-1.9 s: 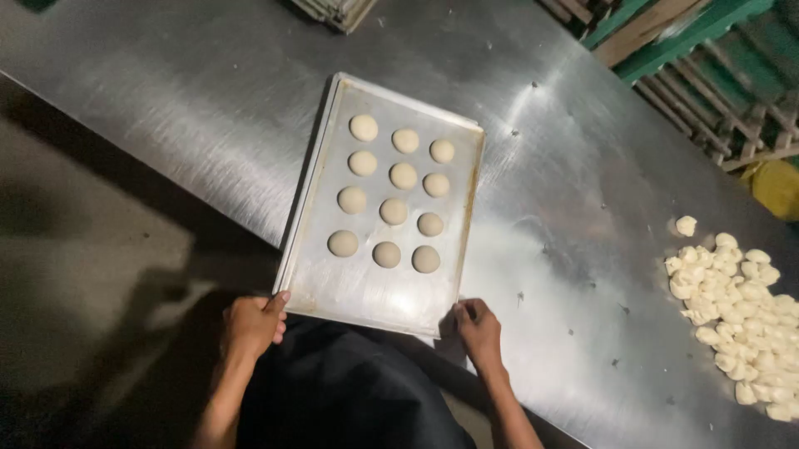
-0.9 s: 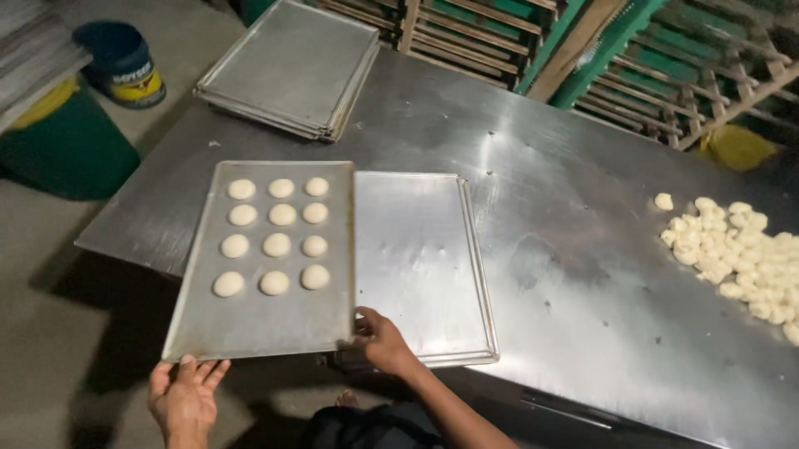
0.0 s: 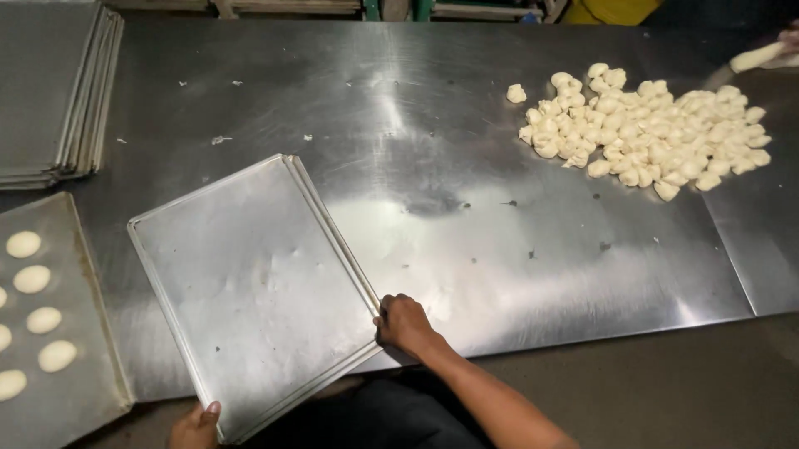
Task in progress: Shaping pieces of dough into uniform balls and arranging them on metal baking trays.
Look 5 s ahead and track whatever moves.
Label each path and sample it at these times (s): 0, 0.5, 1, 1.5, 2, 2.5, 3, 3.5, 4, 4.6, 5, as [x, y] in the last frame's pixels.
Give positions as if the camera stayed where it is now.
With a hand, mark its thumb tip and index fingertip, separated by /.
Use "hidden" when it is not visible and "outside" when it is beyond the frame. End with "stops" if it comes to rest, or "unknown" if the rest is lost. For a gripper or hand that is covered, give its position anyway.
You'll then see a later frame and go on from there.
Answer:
stack of shiny metal baking trays: [256, 294] [332, 280] [445, 259] stops
small dough ball: hidden hidden [620, 184] [579, 325] hidden hidden hidden hidden hidden hidden hidden
right hand: [375, 319]/[385, 314] [536, 220]/[536, 208] [601, 194]/[622, 199] [578, 333]/[579, 326] [621, 258]/[640, 258] [655, 286]/[662, 273] [633, 284]/[635, 276] [645, 248]/[652, 243] [650, 301]/[650, 291] [633, 327]/[632, 314] [640, 240]/[649, 236]

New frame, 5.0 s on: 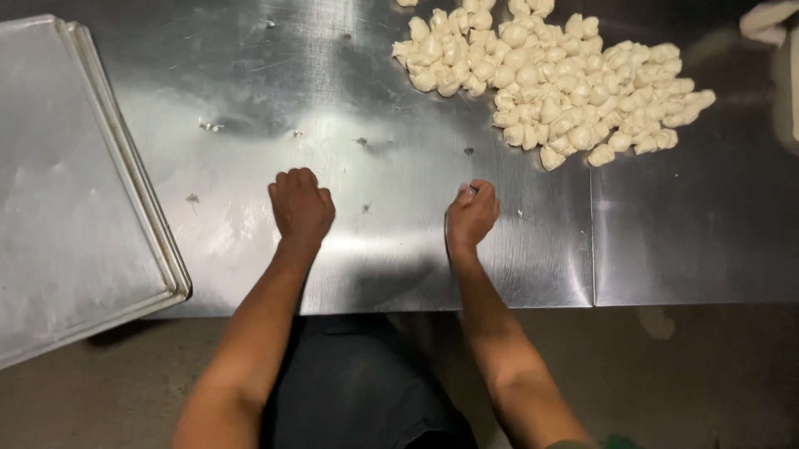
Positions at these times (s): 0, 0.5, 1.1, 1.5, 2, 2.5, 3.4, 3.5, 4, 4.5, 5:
small dough ball: hidden hidden hidden hidden hidden [21, 177] outside outside outside outside outside
small dough ball: hidden hidden hidden hidden [451, 191] [441, 243] outside outside outside outside outside
left hand: [318, 196]/[314, 191] [298, 212]/[294, 208] [292, 222]/[288, 213] [324, 211]/[322, 199] [292, 181]/[284, 168] [39, 192]/[12, 161] outside outside outside outside outside
right hand: [463, 191]/[472, 188] [474, 233]/[475, 224] [473, 246]/[475, 238] [443, 215]/[446, 212] [441, 188]/[455, 184] [435, 253]/[436, 243] outside outside outside outside [394, 124]/[410, 103]

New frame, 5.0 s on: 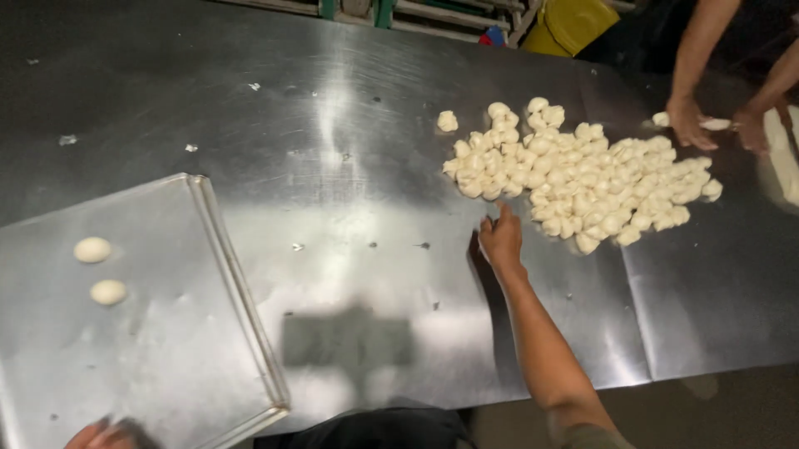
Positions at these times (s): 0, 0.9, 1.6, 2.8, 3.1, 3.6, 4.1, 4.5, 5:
left hand: [106, 405]/[102, 391] [359, 309]/[369, 301] [416, 327]/[404, 318] [389, 323]/[388, 318] [431, 302]/[427, 295] [351, 357]/[349, 347] [391, 391]/[389, 372] [375, 291]/[372, 286] [367, 348]/[366, 341]
right hand: [481, 221]/[495, 202] [398, 325]/[397, 302] [502, 334]/[514, 326] [554, 334]/[561, 321] [534, 282]/[539, 275] [519, 343]/[520, 330] [515, 399]/[512, 384] [519, 294]/[526, 287] [554, 363]/[551, 354]

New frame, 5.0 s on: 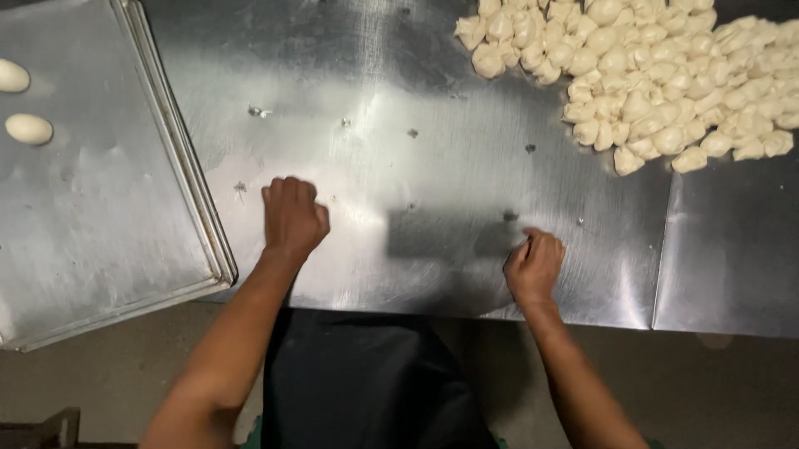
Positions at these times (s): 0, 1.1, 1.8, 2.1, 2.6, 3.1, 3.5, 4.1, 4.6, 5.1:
small dough ball: hidden [514, 186] [268, 279] outside outside outside outside stops
left hand: [314, 205]/[312, 197] [375, 170]/[364, 152] [11, 223]/outside [9, 216]/outside [13, 225]/outside outside outside [181, 267]/[177, 257] [339, 244]/[346, 248] [341, 232]/[330, 213]
right hand: [524, 247]/[523, 237] [507, 174]/[523, 173] [319, 260]/[328, 225] [70, 312]/[62, 273] outside outside [268, 217]/[265, 211] [451, 32]/[463, 21] [334, 293]/[344, 263] [484, 249]/[500, 244]

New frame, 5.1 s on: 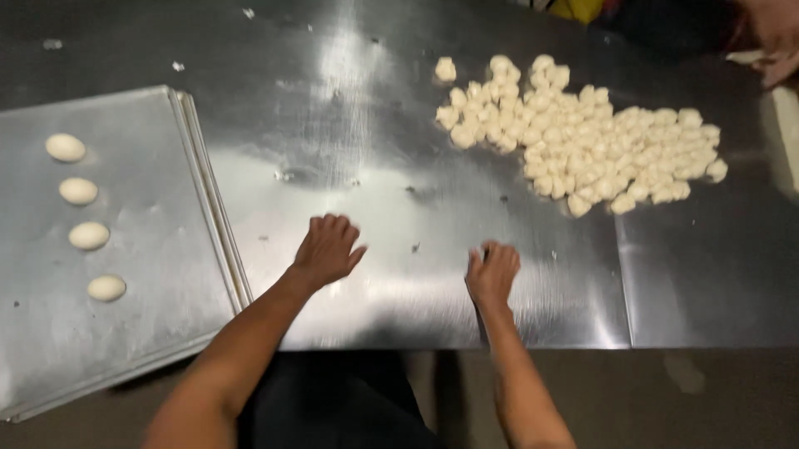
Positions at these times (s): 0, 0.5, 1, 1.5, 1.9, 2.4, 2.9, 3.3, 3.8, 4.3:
small dough ball: hidden hidden hidden hidden hidden hidden hidden hidden [496, 206] [458, 243]
left hand: [363, 249]/[351, 236] [341, 251]/[335, 245] [401, 227]/[402, 215] [375, 200]/[374, 192] [369, 275]/[368, 263] [374, 200]/[373, 193] [336, 251]/[333, 243] [369, 242]/[366, 232] [342, 201]/[338, 192] [223, 246]/[215, 214]
right hand: [474, 252]/[485, 245] [496, 272]/[500, 260] [473, 215]/[477, 209] [516, 218]/[522, 214] [483, 287]/[485, 276] [497, 209]/[505, 205] [492, 265]/[495, 259] [463, 242]/[465, 237] [487, 207]/[498, 201] [461, 236]/[460, 229]

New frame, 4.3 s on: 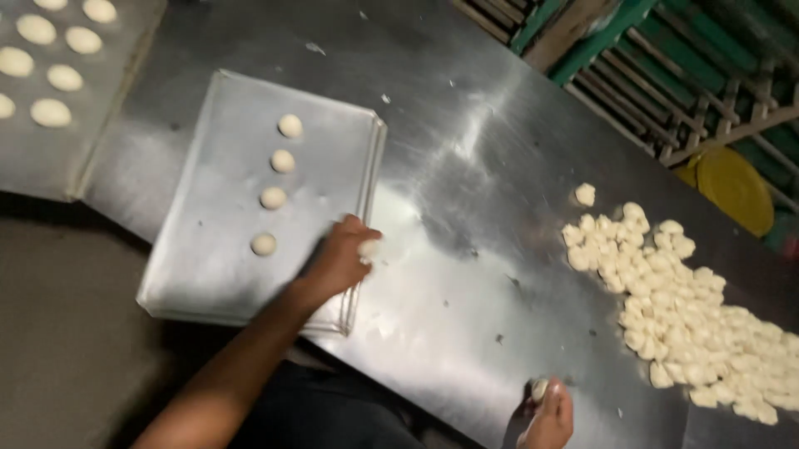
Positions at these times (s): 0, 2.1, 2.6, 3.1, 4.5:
small dough ball: [370, 251] [242, 123] [242, 123] [242, 123] hidden
small dough ball: [541, 389] [334, 146] stops
right hand: [549, 385]/[550, 378] [561, 276]/[573, 253] [459, 325]/[468, 314] [536, 417]/[556, 412] [574, 442]/[588, 434]

